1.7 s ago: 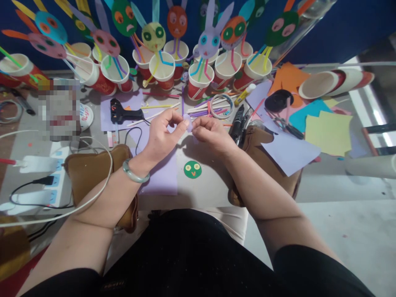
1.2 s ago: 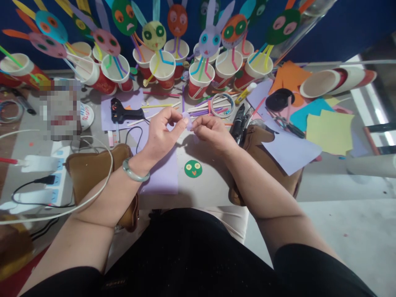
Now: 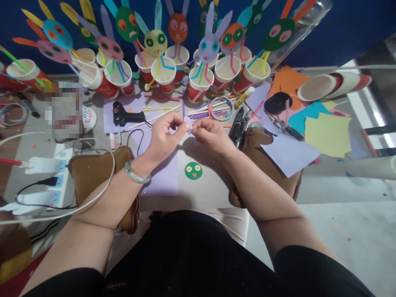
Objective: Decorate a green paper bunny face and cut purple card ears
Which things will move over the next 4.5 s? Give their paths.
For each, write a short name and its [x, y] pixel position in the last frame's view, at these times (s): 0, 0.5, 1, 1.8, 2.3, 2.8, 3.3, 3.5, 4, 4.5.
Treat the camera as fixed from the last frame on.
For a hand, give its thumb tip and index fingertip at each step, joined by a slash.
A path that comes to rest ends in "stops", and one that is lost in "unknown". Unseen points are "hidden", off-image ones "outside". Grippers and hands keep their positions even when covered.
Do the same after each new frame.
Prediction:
purple card bunny ear: [189, 125] [189, 125] [189, 125] [187, 125] [187, 124] [184, 117] [189, 128] [190, 127] [195, 122] [193, 125]
left hand: [191, 122]/[181, 129] [189, 121]/[179, 128] [189, 121]/[179, 127] [187, 120]/[179, 127] [187, 119]/[178, 126] [187, 112]/[176, 123] [191, 120]/[182, 131] [191, 124]/[183, 133] [197, 134]/[188, 132] [187, 127]/[184, 129]
right hand: [190, 131]/[193, 132] [188, 130]/[193, 133] [189, 131]/[192, 132] [188, 131]/[190, 132] [194, 132]/[191, 129] [197, 117]/[202, 125] [191, 127]/[198, 132] [187, 132]/[195, 134] [196, 122]/[202, 126] [193, 125]/[201, 128]

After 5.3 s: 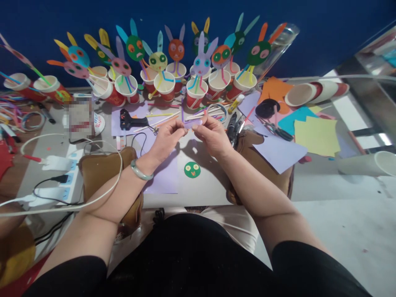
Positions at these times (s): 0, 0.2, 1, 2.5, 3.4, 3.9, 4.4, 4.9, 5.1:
green paper bunny face: [192, 170] [192, 170] [192, 170] [192, 170] [194, 143] [192, 141] [198, 146] [197, 149] [197, 150]
purple card bunny ear: [190, 125] [190, 125] [190, 124] [215, 105] [208, 122] [204, 125] [200, 130] [197, 134] [197, 135]
left hand: [186, 131]/[183, 132] [186, 133]/[184, 131] [185, 133]/[184, 131] [190, 175]/[190, 163] [196, 146]/[194, 141] [192, 142]/[191, 138] [197, 144]/[192, 136] [196, 147]/[195, 138] [197, 148]/[195, 138]
right hand: [190, 125]/[201, 129] [191, 124]/[202, 128] [191, 124]/[202, 128] [211, 100]/[217, 111] [208, 125]/[215, 126] [200, 121]/[212, 124] [195, 128]/[206, 128] [193, 133]/[202, 132] [192, 134]/[201, 133]

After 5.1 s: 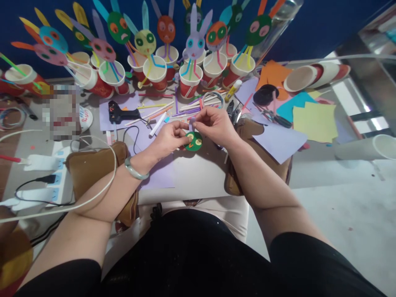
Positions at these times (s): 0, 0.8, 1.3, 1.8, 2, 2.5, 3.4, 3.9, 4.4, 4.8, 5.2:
green paper bunny face: [193, 141] [192, 140] [190, 138] [172, 120] [175, 123] [179, 126] [186, 132] [187, 137] stops
purple card bunny ear: [192, 125] [191, 124] [189, 123] [166, 102] [170, 105] [174, 109] [178, 116] [182, 122] stops
left hand: [193, 139]/[190, 129] [191, 137]/[188, 133] [190, 133]/[186, 133] [170, 115]/[164, 118] [173, 118]/[168, 120] [181, 122]/[173, 123] [186, 128]/[180, 128] [191, 133]/[182, 132] [191, 134]/[183, 133] stops
right hand: [187, 124]/[197, 123] [187, 131]/[194, 120] [188, 130]/[191, 117] [196, 123]/[193, 125] [189, 126]/[188, 126] [189, 127]/[188, 128] [191, 117]/[199, 114] [190, 123]/[196, 115] stops

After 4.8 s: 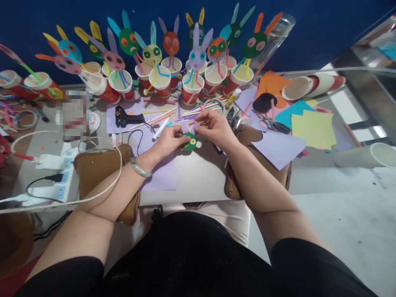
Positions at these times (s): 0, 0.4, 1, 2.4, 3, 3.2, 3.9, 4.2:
green paper bunny face: [189, 142] [188, 142] [187, 144] [185, 139] [173, 124] [174, 125] [189, 134] [191, 136]
purple card bunny ear: [184, 127] [184, 128] [184, 128] [179, 125] [161, 108] [163, 109] [180, 118] [183, 122]
purple card bunny ear: [192, 129] [191, 129] [192, 129] [190, 127] [194, 124] [195, 123] [200, 120] [196, 121]
left hand: [192, 139]/[185, 138] [191, 138]/[186, 139] [190, 140]/[188, 140] [188, 133]/[184, 132] [174, 118]/[171, 118] [176, 120]/[173, 119] [195, 131]/[188, 129] [197, 134]/[189, 133]
right hand: [189, 129]/[196, 121] [189, 130]/[196, 121] [192, 127]/[198, 121] [192, 120]/[193, 122] [177, 142]/[176, 138] [178, 139]/[178, 139] [199, 114]/[194, 120] [195, 118]/[195, 126]

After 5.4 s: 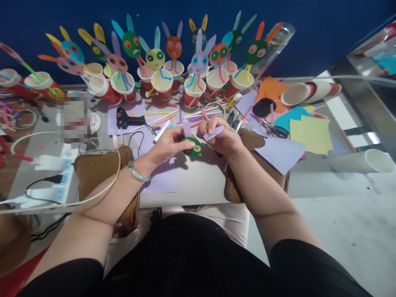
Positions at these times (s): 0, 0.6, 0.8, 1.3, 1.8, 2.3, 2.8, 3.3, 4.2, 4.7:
green paper bunny face: [192, 147] [192, 147] [190, 144] [187, 141] [187, 141] [186, 143] [188, 144] [186, 141] [185, 140] [188, 140]
purple card bunny ear: [187, 130] [187, 129] [185, 127] [184, 125] [183, 126] [185, 127] [186, 128] [181, 125] stops
purple card bunny ear: [213, 134] [209, 126] [204, 123] [199, 126] [197, 127] [197, 129] [196, 130] [194, 125] stops
left hand: [201, 144]/[195, 142] [199, 144]/[193, 141] [196, 141]/[191, 138] [193, 137]/[186, 138] [192, 137]/[183, 140] [192, 137]/[181, 141] [193, 139]/[185, 141] [192, 134]/[184, 136] [190, 127]/[179, 136] [188, 131]/[181, 137]
right hand: [209, 128]/[211, 132] [204, 128]/[208, 128] [199, 123]/[205, 125] [195, 124]/[200, 131] [192, 128]/[196, 132] [188, 135]/[193, 128] [187, 135]/[193, 124] [187, 135]/[193, 135] [189, 135]/[193, 137] [191, 134]/[194, 135]

